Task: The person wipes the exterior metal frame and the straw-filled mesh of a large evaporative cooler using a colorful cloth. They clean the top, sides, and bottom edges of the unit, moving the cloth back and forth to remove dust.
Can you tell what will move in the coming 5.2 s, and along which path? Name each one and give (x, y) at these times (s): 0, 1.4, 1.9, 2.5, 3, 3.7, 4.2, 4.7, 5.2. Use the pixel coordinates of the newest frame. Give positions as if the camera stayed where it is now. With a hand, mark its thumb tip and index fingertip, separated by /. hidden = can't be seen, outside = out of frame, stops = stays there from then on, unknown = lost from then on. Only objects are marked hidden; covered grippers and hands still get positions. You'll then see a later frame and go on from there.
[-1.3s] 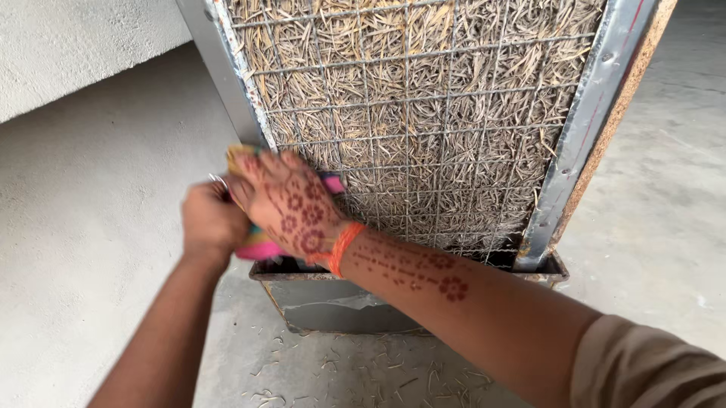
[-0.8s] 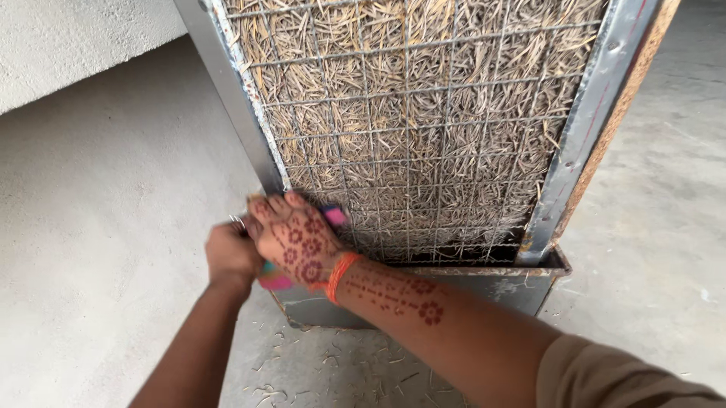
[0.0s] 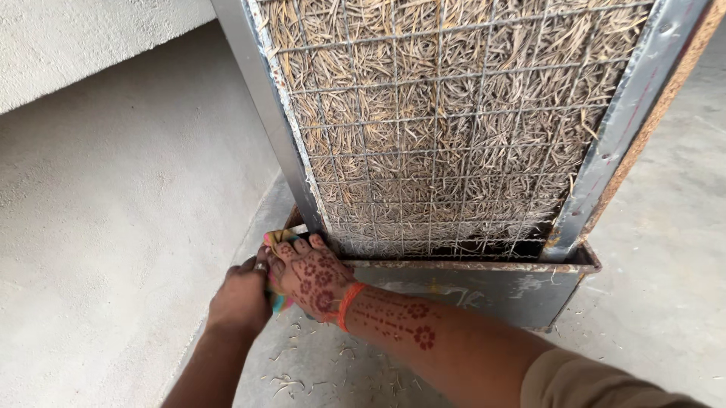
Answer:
pink, mustard and turquoise striped cloth: (279, 270) (345, 261) (335, 278) (275, 279) (320, 283) (351, 281) (279, 285) (277, 283) (310, 275)
left hand: (265, 290)/(265, 255) (331, 296)/(336, 282) (315, 287)/(336, 259) (246, 291)/(268, 264) (297, 292)/(305, 272) (328, 290)/(338, 282) (261, 294)/(271, 295) (263, 298)/(266, 294) (303, 302)/(308, 294)
right hand: (295, 290)/(277, 256) (371, 280)/(359, 250) (351, 281)/(354, 260) (276, 283)/(272, 258) (322, 279)/(311, 257) (365, 286)/(360, 260) (277, 297)/(280, 269) (285, 284)/(274, 265) (339, 282)/(314, 259)

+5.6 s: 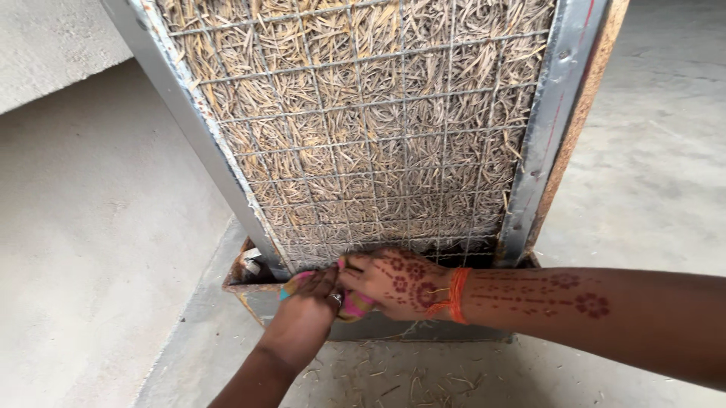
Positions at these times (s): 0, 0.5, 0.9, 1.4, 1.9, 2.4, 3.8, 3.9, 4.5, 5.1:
pink, mustard and turquoise striped cloth: (334, 290) (287, 300) (242, 294) (223, 290) (246, 283) (261, 289) (233, 308) (232, 307) (304, 292) (214, 303)
left hand: (321, 314)/(329, 304) (262, 321)/(270, 314) (225, 312)/(232, 300) (208, 328)/(208, 305) (236, 307)/(235, 259) (245, 311)/(262, 276) (248, 296)/(245, 303) (242, 301)/(238, 297) (326, 308)/(321, 308) (246, 306)/(242, 321)
right hand: (377, 301)/(342, 278) (301, 305)/(292, 288) (250, 292)/(236, 267) (238, 303)/(212, 285) (261, 289)/(251, 266) (297, 292)/(285, 278) (224, 301)/(210, 296) (230, 299)/(212, 288) (314, 294)/(295, 287) (226, 312)/(223, 306)

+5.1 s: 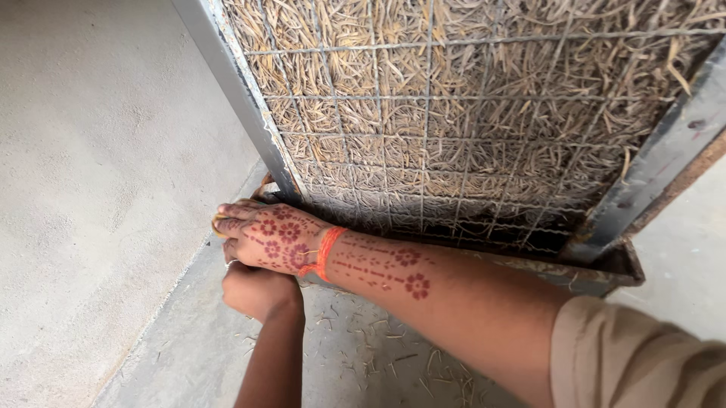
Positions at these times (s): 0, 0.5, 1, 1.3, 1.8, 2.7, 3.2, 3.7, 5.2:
pink, mustard and turquoise striped cloth: (236, 240) (283, 232) (351, 248) (325, 239) (266, 226) (281, 238) (324, 246) (232, 236) (296, 236)
left hand: (271, 248)/(267, 262) (336, 262)/(331, 268) (406, 268)/(400, 268) (374, 252)/(367, 258) (306, 240)/(303, 255) (260, 265)/(278, 225) (296, 252)/(309, 243) (215, 239)/(217, 193) (325, 244)/(293, 236)
right hand: (246, 254)/(245, 245) (306, 254)/(287, 243) (380, 270)/(358, 266) (347, 264)/(337, 259) (289, 248)/(277, 244) (310, 235)/(286, 225) (344, 246)/(325, 228) (238, 237)/(221, 216) (345, 244)/(318, 217)

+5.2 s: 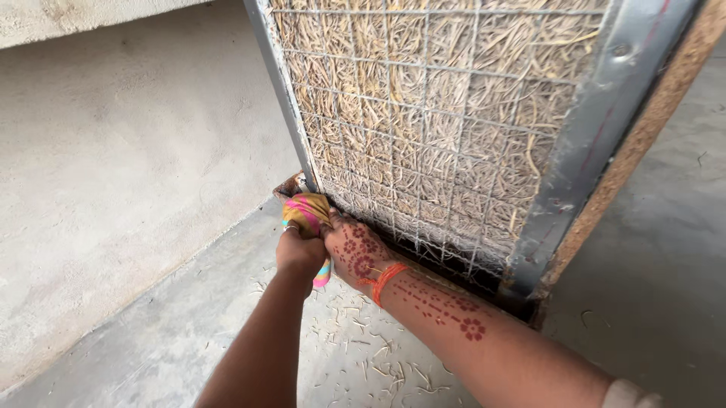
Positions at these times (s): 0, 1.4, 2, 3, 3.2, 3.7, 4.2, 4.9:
pink, mustard and turquoise striped cloth: (307, 224) (273, 226) (284, 213) (297, 239) (298, 232) (287, 223) (270, 218) outside
left hand: (325, 236)/(308, 225) (290, 220)/(309, 208) (295, 217)/(308, 211) (297, 249)/(317, 235) (313, 253)/(301, 232) (308, 239)/(298, 225) (288, 217)/(274, 214) outside
right hand: (337, 241)/(327, 216) (304, 236)/(281, 210) (294, 230)/(277, 212) (307, 253)/(296, 230) (322, 254)/(305, 229) (299, 245)/(298, 226) (284, 230)/(274, 209) unknown

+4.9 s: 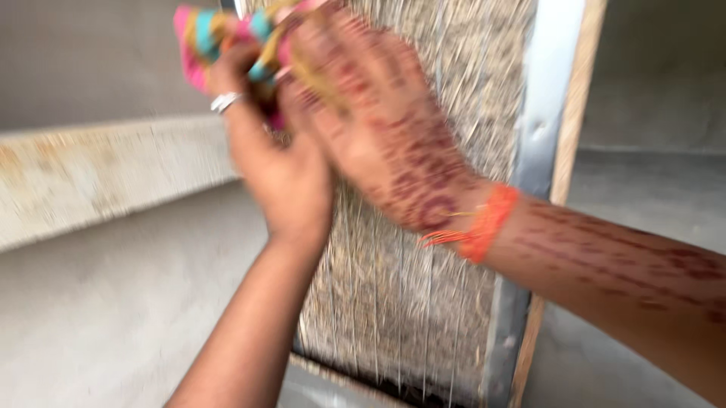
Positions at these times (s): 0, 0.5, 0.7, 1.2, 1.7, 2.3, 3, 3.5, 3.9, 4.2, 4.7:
pink, mustard and turquoise striped cloth: (255, 54) outside outside outside outside outside outside outside outside outside (596, 36)
left hand: (293, 82)/(254, 52) outside outside outside (636, 9)/outside (652, 53)/outside (676, 11)/outside outside (665, 66)/outside (660, 34)/outside (634, 106)/outside
right hand: (298, 112)/(289, 32) outside outside (615, 3)/outside (597, 45)/outside (635, 123)/(634, 33) (677, 76)/outside (689, 58)/outside (657, 94)/(652, 8) (673, 85)/outside (637, 128)/(650, 29)

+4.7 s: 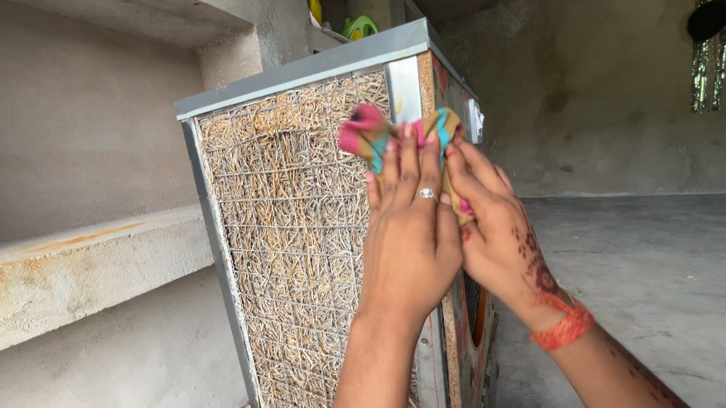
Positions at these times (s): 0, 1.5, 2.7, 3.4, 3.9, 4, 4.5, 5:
pink, mustard and turquoise striped cloth: (411, 156) (430, 198) (426, 250) (422, 262) (420, 210) (419, 221) (418, 217) (421, 248)
left hand: (442, 204)/(428, 136) (401, 235)/(426, 176) (421, 293)/(433, 222) (432, 305)/(439, 242) (424, 239)/(420, 174) (441, 263)/(427, 196) (437, 239)/(424, 179) (431, 288)/(448, 221)
right hand: (466, 214)/(450, 148) (482, 255)/(453, 185) (486, 285)/(453, 222) (466, 297)/(454, 245) (465, 238)/(452, 169) (468, 254)/(453, 191) (458, 239)/(454, 174) (465, 276)/(458, 216)

